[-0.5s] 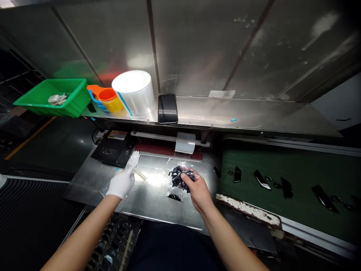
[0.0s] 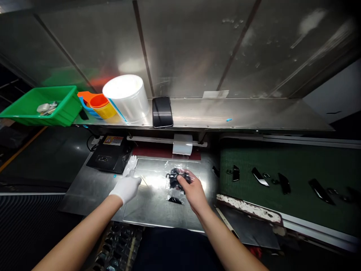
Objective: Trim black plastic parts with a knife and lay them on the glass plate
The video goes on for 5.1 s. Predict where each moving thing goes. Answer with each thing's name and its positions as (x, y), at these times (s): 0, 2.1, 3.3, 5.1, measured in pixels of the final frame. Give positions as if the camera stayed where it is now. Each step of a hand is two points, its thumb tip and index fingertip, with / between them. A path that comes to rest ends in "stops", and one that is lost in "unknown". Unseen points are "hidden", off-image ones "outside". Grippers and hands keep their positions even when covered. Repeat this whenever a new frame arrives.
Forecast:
clear plastic bag of black parts: (178, 178) (146, 205) (140, 207) outside
right hand: (177, 174)/(176, 171) (147, 202)/(152, 205) (151, 204)/(151, 206) (189, 264)/(193, 266)

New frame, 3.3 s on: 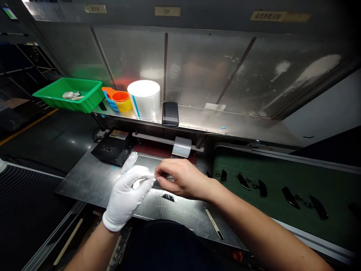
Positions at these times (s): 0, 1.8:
clear plastic bag of black parts: (149, 180) (159, 269)
right hand: (158, 179)/(158, 181) (181, 235)/(183, 238)

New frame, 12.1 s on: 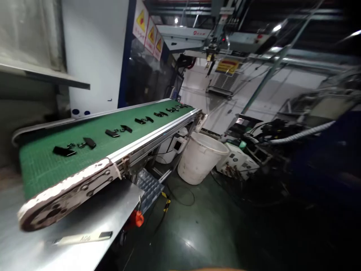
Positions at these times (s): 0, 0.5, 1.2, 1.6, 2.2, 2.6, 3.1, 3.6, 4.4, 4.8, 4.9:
cream utility knife: (83, 239) (83, 239) outside hidden hidden hidden hidden hidden hidden hidden hidden
right hand: (126, 247)/(127, 235) (161, 194)/(160, 194) unknown

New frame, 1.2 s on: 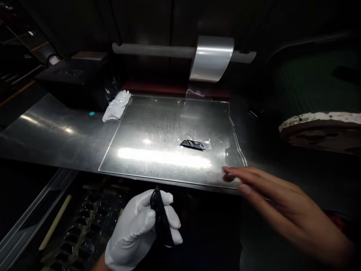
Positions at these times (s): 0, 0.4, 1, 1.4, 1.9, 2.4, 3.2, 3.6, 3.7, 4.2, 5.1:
black plastic part: (161, 217) (181, 225) (189, 222) (188, 224) (186, 219) (176, 210) (173, 228) (178, 228) (179, 229) (178, 225) (174, 204)
cream utility knife: (237, 180) (201, 202) (221, 202) (219, 201) (214, 193) (205, 202) (190, 218) (192, 223) (193, 223) (191, 217) (198, 216)
left hand: (158, 206)/(173, 198) (181, 221)/(193, 212) (198, 221)/(202, 212) (200, 221)/(201, 224) (189, 214)/(197, 212) (175, 202)/(184, 187) (170, 214)/(190, 207) (172, 215)/(193, 210) (172, 212)/(193, 208) (169, 213)/(191, 195) (169, 196)/(178, 186)
right hand: (244, 192)/(229, 175) (215, 214)/(194, 195) (221, 213)/(200, 196) (220, 210)/(199, 193) (224, 203)/(207, 184) unknown

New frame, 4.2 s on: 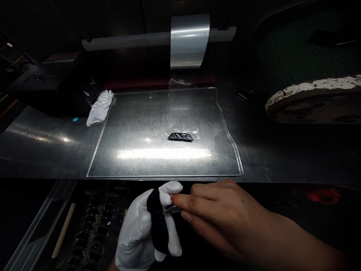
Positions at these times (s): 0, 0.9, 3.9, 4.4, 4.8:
black plastic part: (158, 221) (155, 200) hidden hidden hidden
cream utility knife: (175, 210) (182, 208) (286, 147) stops
left hand: (149, 210)/(173, 188) (148, 193)/(159, 182) unknown
right hand: (189, 214)/(169, 201) (196, 211)/(175, 199) unknown

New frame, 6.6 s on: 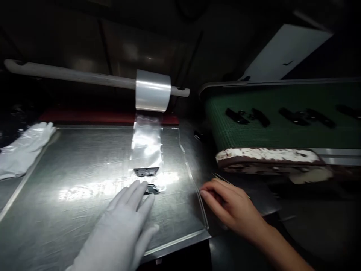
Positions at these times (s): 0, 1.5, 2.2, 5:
cream utility knife: (227, 181) (171, 173) (244, 198) hidden
left hand: (154, 224)/(156, 197) (137, 180)/(138, 172) (152, 186)/(154, 185) unknown
right hand: (202, 191)/(200, 192) (181, 174)/(174, 172) (186, 183)/(175, 175) outside

